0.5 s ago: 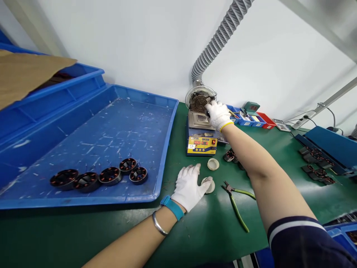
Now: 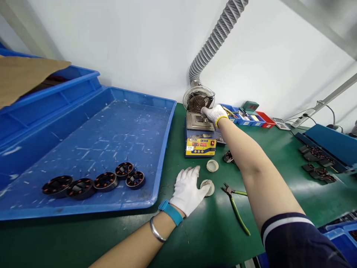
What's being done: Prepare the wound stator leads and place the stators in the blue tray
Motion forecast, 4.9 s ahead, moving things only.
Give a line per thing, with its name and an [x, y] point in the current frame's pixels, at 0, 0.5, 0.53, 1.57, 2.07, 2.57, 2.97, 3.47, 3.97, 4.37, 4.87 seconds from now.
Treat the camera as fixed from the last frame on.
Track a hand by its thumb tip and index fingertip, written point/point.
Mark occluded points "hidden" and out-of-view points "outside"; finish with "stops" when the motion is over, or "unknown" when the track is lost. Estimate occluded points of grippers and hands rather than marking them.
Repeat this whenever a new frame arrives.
black wound stator: [205, 113] [212, 157] [211, 164] [114, 180] [13, 198] stops
black wound stator: hidden hidden hidden [234, 160] [212, 205] [204, 213] [195, 215] [197, 216] [190, 203] [196, 212] [198, 223]
left hand: [206, 184]/[199, 167] [214, 184]/[203, 168] [215, 183]/[205, 169] unknown
right hand: [203, 107]/[208, 112] [213, 166]/[214, 147] [214, 174]/[214, 154] [232, 165]/[231, 151] [214, 212]/[212, 186] [209, 197]/[209, 202] [207, 207]/[205, 207] [208, 203]/[206, 208] [207, 199]/[205, 185] [208, 198]/[206, 203] [214, 216]/[208, 220]

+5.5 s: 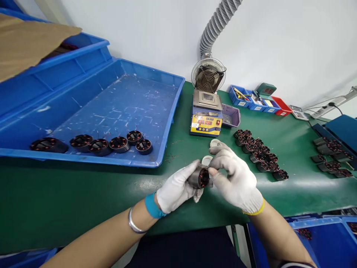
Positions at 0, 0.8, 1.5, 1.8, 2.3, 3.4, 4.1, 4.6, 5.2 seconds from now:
black wound stator: [199, 177] [193, 178] [190, 169] [193, 190] [200, 186] [212, 174] [219, 178] [220, 169] [213, 167]
left hand: [198, 162]/[208, 175] [193, 164]/[198, 166] [183, 157]/[186, 158] [201, 165]/[204, 178] [196, 159]/[207, 174] unknown
right hand: [215, 167]/[215, 171] [215, 168]/[215, 173] [205, 173]/[202, 174] [200, 180]/[199, 180] [209, 178]/[208, 181] [202, 186]/[206, 166] [217, 187]/[210, 172] [217, 169]/[217, 165] [213, 165]/[217, 171]

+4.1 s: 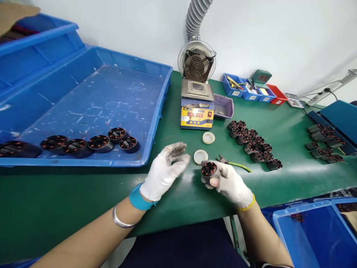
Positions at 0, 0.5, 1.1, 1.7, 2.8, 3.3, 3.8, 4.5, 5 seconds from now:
black wound stator: [210, 172] [211, 163] [205, 161] [218, 157] [203, 61] [205, 81] [207, 108] [90, 120] hidden
left hand: [190, 158]/[186, 145] [199, 162]/[202, 138] [202, 164]/[197, 136] [201, 165]/[196, 135] [196, 146]/[188, 134] [197, 147]/[190, 134] [197, 145]/[182, 126] [141, 127]/[136, 124] unknown
right hand: [207, 182]/[201, 166] [209, 163]/[210, 159] [205, 159]/[209, 165] [216, 163]/[216, 148] [206, 84]/[202, 75] unknown

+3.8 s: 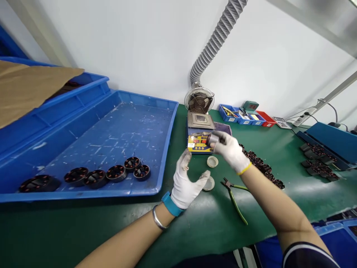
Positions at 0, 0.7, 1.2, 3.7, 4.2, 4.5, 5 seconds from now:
black wound stator: [214, 141] [147, 154] hidden hidden [24, 192] stops
black wound stator: hidden hidden hidden [245, 161] [222, 175] [199, 197] [201, 195]
left hand: [205, 171]/[193, 155] [160, 158]/[155, 155] unknown
right hand: [209, 144]/[212, 133] [220, 180]/[225, 157] [237, 175]/[241, 160] [244, 165]/[246, 149] [224, 182]/[220, 162] [210, 194]/[207, 173] [209, 190]/[206, 192]

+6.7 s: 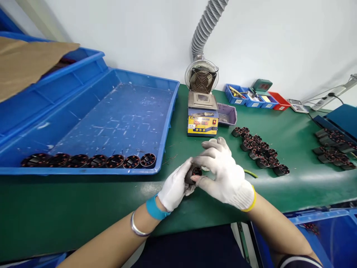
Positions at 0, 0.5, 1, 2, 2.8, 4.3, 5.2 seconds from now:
black wound stator: [194, 176] [188, 182] [191, 180] [186, 164] [193, 180] [222, 167] [220, 166]
left hand: [192, 160]/[197, 166] [185, 154]/[181, 163] [190, 155]/[197, 165] [187, 164]/[187, 155] [195, 158]/[201, 175] [212, 166]/[211, 146] [212, 168]/[211, 148]
right hand: [195, 174]/[193, 165] [194, 171]/[191, 172] [199, 169]/[195, 171] [201, 170]/[197, 169] [199, 172]/[196, 172] [221, 173]/[220, 158] [221, 173]/[219, 160]

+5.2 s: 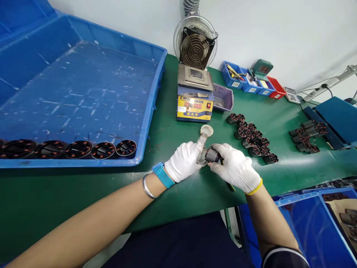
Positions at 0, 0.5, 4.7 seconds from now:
black wound stator: [213, 156] [214, 155] outside
left hand: [204, 158]/[205, 136] [205, 156]/[207, 137] [172, 142]/[174, 157]
right hand: [214, 163]/[213, 149] [217, 159]/[211, 155] [201, 153]/[197, 157]

